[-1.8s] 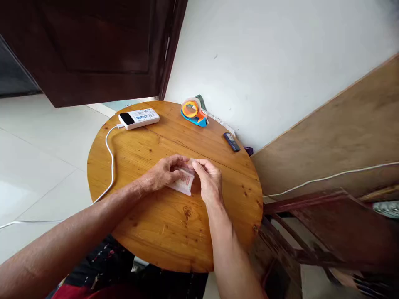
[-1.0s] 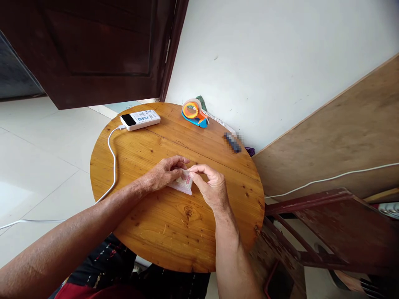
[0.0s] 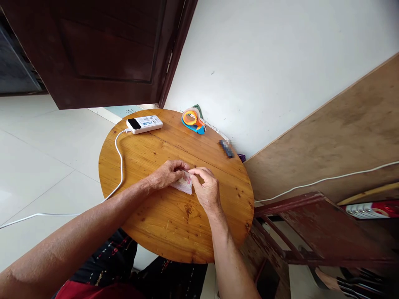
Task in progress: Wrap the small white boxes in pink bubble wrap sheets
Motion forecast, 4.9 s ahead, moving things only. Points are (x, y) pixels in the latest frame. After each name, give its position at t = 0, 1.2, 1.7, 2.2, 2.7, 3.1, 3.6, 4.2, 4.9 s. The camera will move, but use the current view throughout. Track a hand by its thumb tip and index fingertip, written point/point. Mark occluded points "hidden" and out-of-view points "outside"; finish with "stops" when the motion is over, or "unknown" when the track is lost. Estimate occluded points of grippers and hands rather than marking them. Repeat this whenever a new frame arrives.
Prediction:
left hand: (186, 176)/(190, 174) (187, 177)/(188, 170) (179, 179)/(183, 175) (176, 185)/(181, 180) (176, 184)/(181, 179) (179, 181)/(184, 177) (172, 180)/(177, 171) (176, 186)/(183, 177) (178, 186)/(187, 177)
right hand: (193, 173)/(187, 173) (192, 188)/(190, 183) (202, 185)/(200, 174) (187, 189)/(184, 177) (194, 184)/(201, 167) (190, 184)/(192, 171) (201, 185)/(201, 175) (196, 179)/(189, 174) (201, 166)/(197, 169)

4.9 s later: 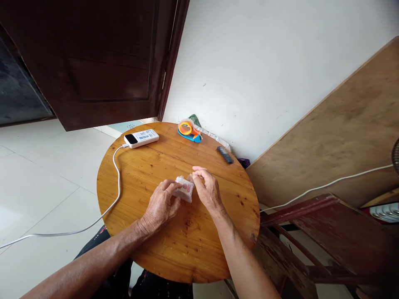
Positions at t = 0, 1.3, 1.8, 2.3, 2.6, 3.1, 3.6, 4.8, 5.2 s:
left hand: (175, 197)/(183, 187) (191, 195)/(181, 173) (187, 175)/(187, 167) (194, 169)/(190, 173) (185, 166)/(181, 170) (184, 167)/(178, 172) (194, 179)/(185, 179) (177, 170)/(177, 169) (164, 205)/(171, 180)
right hand: (196, 175)/(192, 178) (208, 158)/(203, 160) (206, 153)/(203, 157) (190, 169)/(195, 173) (206, 168)/(206, 177) (209, 167)/(210, 176) (205, 167)/(198, 170) (216, 167)/(212, 165) (199, 181)/(190, 180)

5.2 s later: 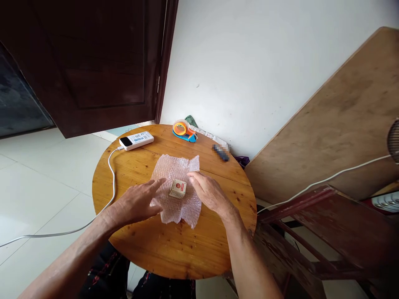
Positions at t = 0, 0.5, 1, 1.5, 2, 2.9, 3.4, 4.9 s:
pink bubble wrap sheet: (177, 189) (178, 195) (175, 190) (168, 191) (168, 191) (171, 193) stops
small white box with red logo: (178, 189) (178, 189) (195, 185) (218, 191) (219, 190) (219, 190) (220, 188) (177, 190)
left hand: (158, 204)/(165, 179) (171, 196)/(172, 176) (176, 218)/(177, 180) (171, 214)/(175, 199) unknown
right hand: (191, 178)/(184, 178) (188, 195)/(186, 185) (198, 192)/(202, 184) (222, 194)/(223, 184) (166, 187)/(166, 191) (202, 197)/(194, 193) (214, 189)/(217, 180) (179, 198)/(179, 183)

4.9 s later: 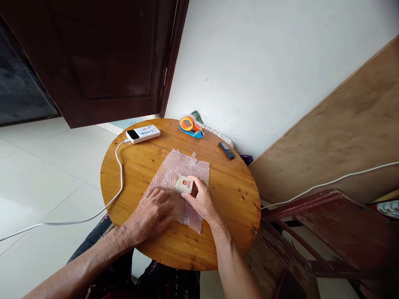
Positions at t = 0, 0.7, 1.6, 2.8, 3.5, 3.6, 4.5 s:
pink bubble wrap sheet: (180, 188) (181, 188) (186, 179) (184, 178) (182, 181) stops
left hand: (170, 213)/(173, 209) (162, 207)/(164, 214) (174, 183)/(174, 188) (183, 183)/(177, 187) (180, 183)/(179, 186) (178, 183)/(181, 182) (185, 202)/(193, 195)
right hand: (185, 193)/(185, 178) (185, 194)/(184, 178) (201, 187)/(196, 176) (193, 188)/(192, 192) (193, 187)/(194, 191) (194, 188)/(194, 190) (197, 190)/(194, 188)

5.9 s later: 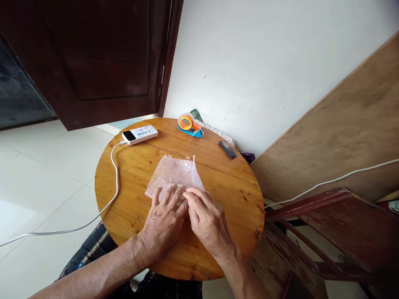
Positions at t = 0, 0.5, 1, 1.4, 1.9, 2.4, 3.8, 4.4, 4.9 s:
pink bubble wrap sheet: (175, 182) (180, 182) (180, 183) (183, 185) (184, 185) (182, 180) (190, 178) (193, 187) (191, 186)
left hand: (180, 212)/(190, 199) (177, 197)/(180, 177) (174, 189)/(175, 190) (175, 188)/(175, 190) (174, 189)/(175, 189) (164, 182)/(164, 178) (177, 199)/(183, 202) (179, 193)/(181, 200) (179, 195)/(182, 197)
right hand: (196, 199)/(182, 192) (193, 194)/(191, 186) (190, 192)/(194, 196) (191, 191)/(195, 197) (202, 189)/(201, 187) (181, 202)/(175, 196) (185, 199)/(178, 186) (204, 200)/(208, 188) (200, 197)/(204, 184)

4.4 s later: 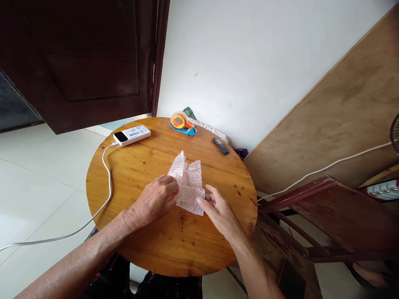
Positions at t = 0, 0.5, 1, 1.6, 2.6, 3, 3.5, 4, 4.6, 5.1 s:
pink bubble wrap sheet: (187, 184) (185, 184) (185, 184) (182, 180) (180, 179) (180, 182) (181, 182) (180, 179) (179, 196) (176, 204)
left hand: (174, 192)/(176, 198) (174, 193)/(177, 195) (175, 193)/(175, 198) (176, 192)/(176, 197) (176, 194)/(184, 179) (177, 196)/(182, 185) (175, 197)/(186, 183) (176, 195)/(184, 186) (177, 195)/(177, 180) (167, 199)/(177, 191)
right hand: (199, 197)/(202, 185) (195, 194)/(199, 181) (190, 189)/(191, 183) (181, 181)/(184, 176) (188, 200)/(181, 174) (196, 178)/(196, 172) (183, 168)/(185, 170) (184, 165)/(187, 166) (182, 197)/(182, 199) (183, 208)/(177, 206)

